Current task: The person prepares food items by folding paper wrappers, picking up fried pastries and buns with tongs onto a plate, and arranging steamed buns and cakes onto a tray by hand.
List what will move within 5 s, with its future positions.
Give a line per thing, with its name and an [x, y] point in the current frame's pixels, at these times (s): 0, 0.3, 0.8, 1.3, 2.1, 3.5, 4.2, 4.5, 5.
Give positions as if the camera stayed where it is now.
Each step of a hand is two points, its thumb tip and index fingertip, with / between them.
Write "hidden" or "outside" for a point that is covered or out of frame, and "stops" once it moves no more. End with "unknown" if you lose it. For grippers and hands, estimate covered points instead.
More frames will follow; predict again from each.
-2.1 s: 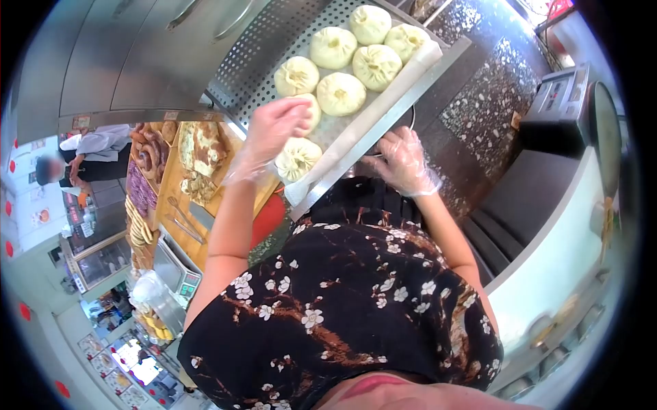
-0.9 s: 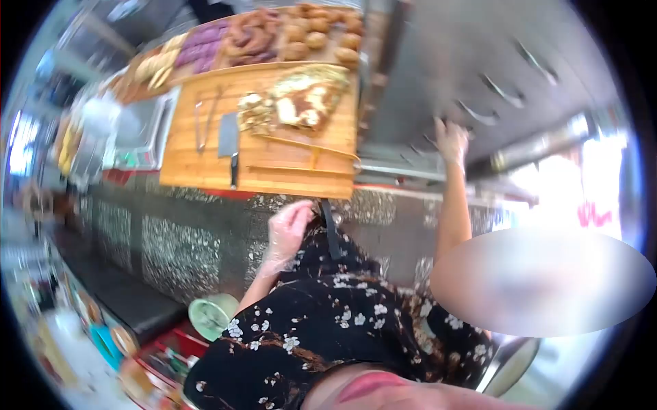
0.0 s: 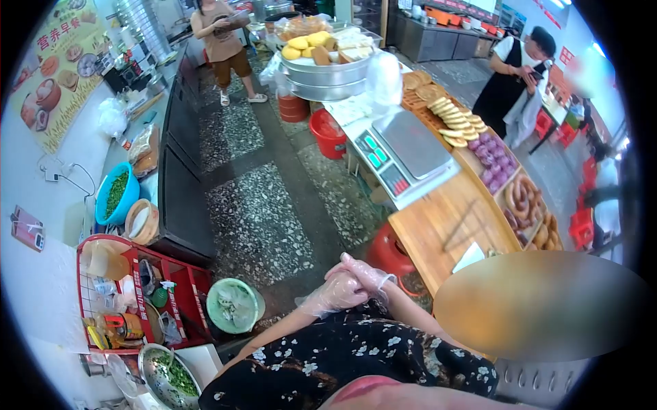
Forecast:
yellow steamed bun: hidden hidden [311, 52] [311, 52] [311, 52] [311, 52] [313, 53] [318, 37] [318, 36]
left hand: [366, 293]/[370, 289] [346, 233]/[339, 236] [339, 113]/[335, 117] [345, 85]/[344, 87] [301, 46]/[303, 36] [311, 39]/[319, 30] [307, 54]/[321, 48] [311, 39]/[322, 31] [300, 36]/[306, 29]
right hand: [345, 254]/[330, 278] [314, 202]/[305, 232] [318, 93]/[310, 113] [350, 87]/[338, 93] [339, 57]/[336, 60] [337, 56]/[336, 56] stops

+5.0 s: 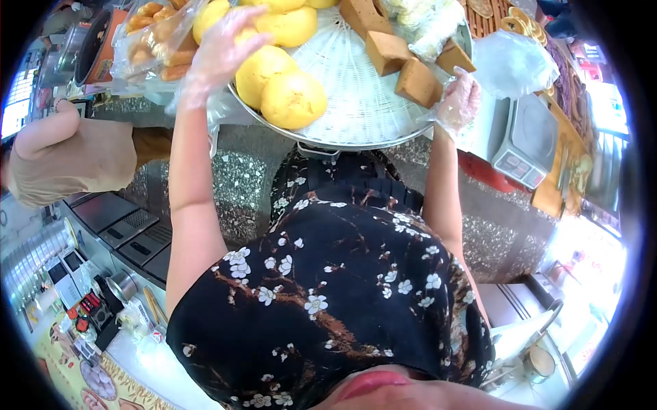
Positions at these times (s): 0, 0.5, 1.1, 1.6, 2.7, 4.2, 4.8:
yellow steamed bun: [279, 3] [279, 3] [279, 3] [279, 3] outside outside outside
yellow steamed bun: [287, 26] [287, 26] [287, 26] [287, 26] [287, 26] [292, 26] [304, 28]
yellow steamed bun: [210, 20] [210, 20] [193, 25] outside [225, 5] [242, 13] [242, 13]
left hand: [265, 39]/[261, 5] [197, 57]/[191, 49] [217, 30]/[210, 28] [211, 13]/outside [303, 11]/outside [327, 36]/[337, 26] [239, 54]/[225, 61]
right hand: [466, 76]/[456, 70] [463, 73]/[454, 69] [461, 75]/[452, 68] [462, 76]/[453, 71] [458, 76]/[451, 72] [455, 74]/[450, 73] [452, 73]/[448, 71]

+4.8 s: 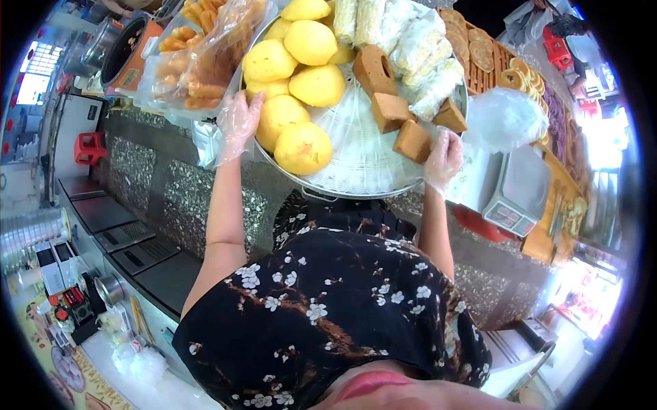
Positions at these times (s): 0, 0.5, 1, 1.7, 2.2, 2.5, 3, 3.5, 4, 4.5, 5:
yellow bun with browned patch: [303, 148] [303, 148] [303, 148] [303, 148] [303, 148] [303, 148] [303, 148] [303, 148] [318, 136] [325, 130] [325, 133]
yellow steamed bun: [280, 118] [280, 118] [284, 115] [315, 80] [316, 86] [306, 81] [314, 74] stops
yellow steamed bun: [310, 42] [310, 42] [310, 42] [310, 42] [310, 42] [300, 33] [311, 39] stops
left hand: [261, 98]/[247, 101] [264, 93]/[250, 87] [295, 135]/[274, 113] [301, 77]/[307, 76] [301, 95]/[306, 94] [299, 90]/[304, 91] [279, 102]/[282, 97] [266, 137]/[258, 125] [325, 159]/[297, 122] [324, 132]/[312, 113] [302, 152]/[307, 149]
right hand: [444, 133]/[441, 131] [443, 132]/[441, 131] [444, 134]/[442, 133] [444, 134]/[441, 134] [349, 75]/[350, 56] [304, 49]/[302, 22] [332, 56]/[329, 22] [344, 167]/[349, 145] [339, 149]/[343, 132] [345, 142]/[351, 128] [348, 144]/[355, 133]

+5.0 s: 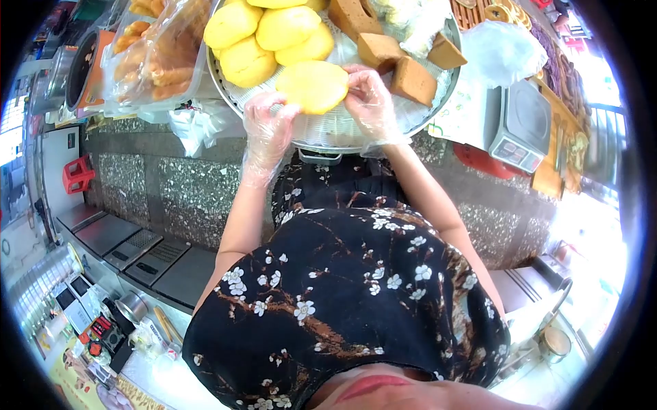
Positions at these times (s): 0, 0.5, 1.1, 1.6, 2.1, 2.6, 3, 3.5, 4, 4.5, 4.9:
yellow bun with browned patch: [312, 87] [298, 103] [284, 105] stops
brown sponge cake block: [380, 52] [380, 52] [380, 52] [378, 51] [361, 64] [362, 65] [362, 66] [360, 66] [378, 65] stops
brown sponge cake block: [414, 81] [414, 81] [414, 81] [398, 75] [402, 78] [412, 87] [416, 84] [405, 83] stops
left hand: [291, 113]/[296, 108] [319, 112]/[310, 96] [417, 103]/[434, 72] [384, 69]/[384, 35] [364, 83]/[348, 54] [363, 87]/[350, 54] [360, 92]/[350, 56] [359, 92]/[355, 61] [387, 93]/[364, 46] [385, 88]/[348, 35] [384, 85]/[343, 35]
right hand: [340, 94]/[347, 81] [323, 125]/[322, 114] [427, 157]/[428, 164] [407, 106]/[432, 68] [411, 92]/[413, 64] [422, 89]/[411, 71] [428, 83]/[414, 63] [427, 82]/[417, 66] [426, 83]/[435, 65] [405, 96]/[426, 61] [407, 92]/[427, 60]

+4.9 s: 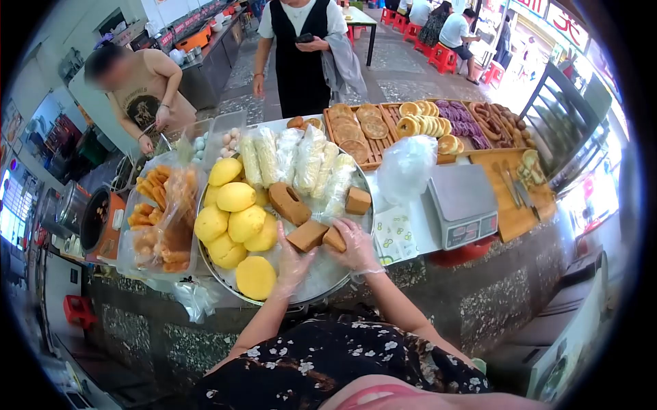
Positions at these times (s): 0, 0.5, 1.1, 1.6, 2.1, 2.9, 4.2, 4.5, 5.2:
left hand: [316, 248]/[279, 223] [314, 249]/[282, 224] [313, 252]/[278, 229] [313, 250]/[276, 224] [308, 246]/[271, 224] [332, 265]/[329, 262] stops

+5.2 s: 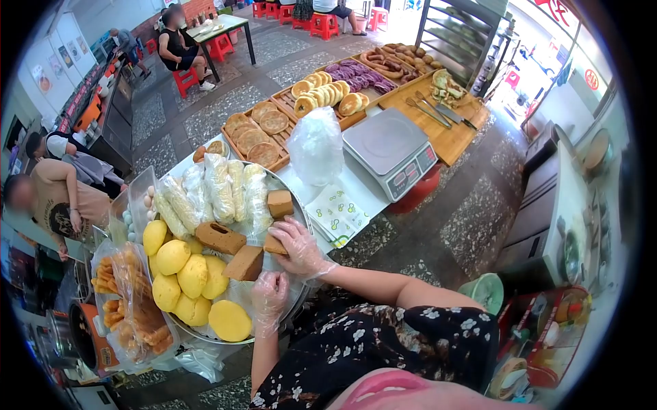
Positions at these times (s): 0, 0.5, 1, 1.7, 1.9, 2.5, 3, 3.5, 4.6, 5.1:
left hand: [284, 276]/[281, 278] [282, 275]/[278, 278] [279, 274]/[276, 278] [278, 273]/[275, 277] [279, 277]/[276, 279] [272, 275]/[269, 278] [273, 275]/[271, 279] [267, 274]/[266, 276] [272, 285]/[270, 276] [268, 290]/[268, 286]

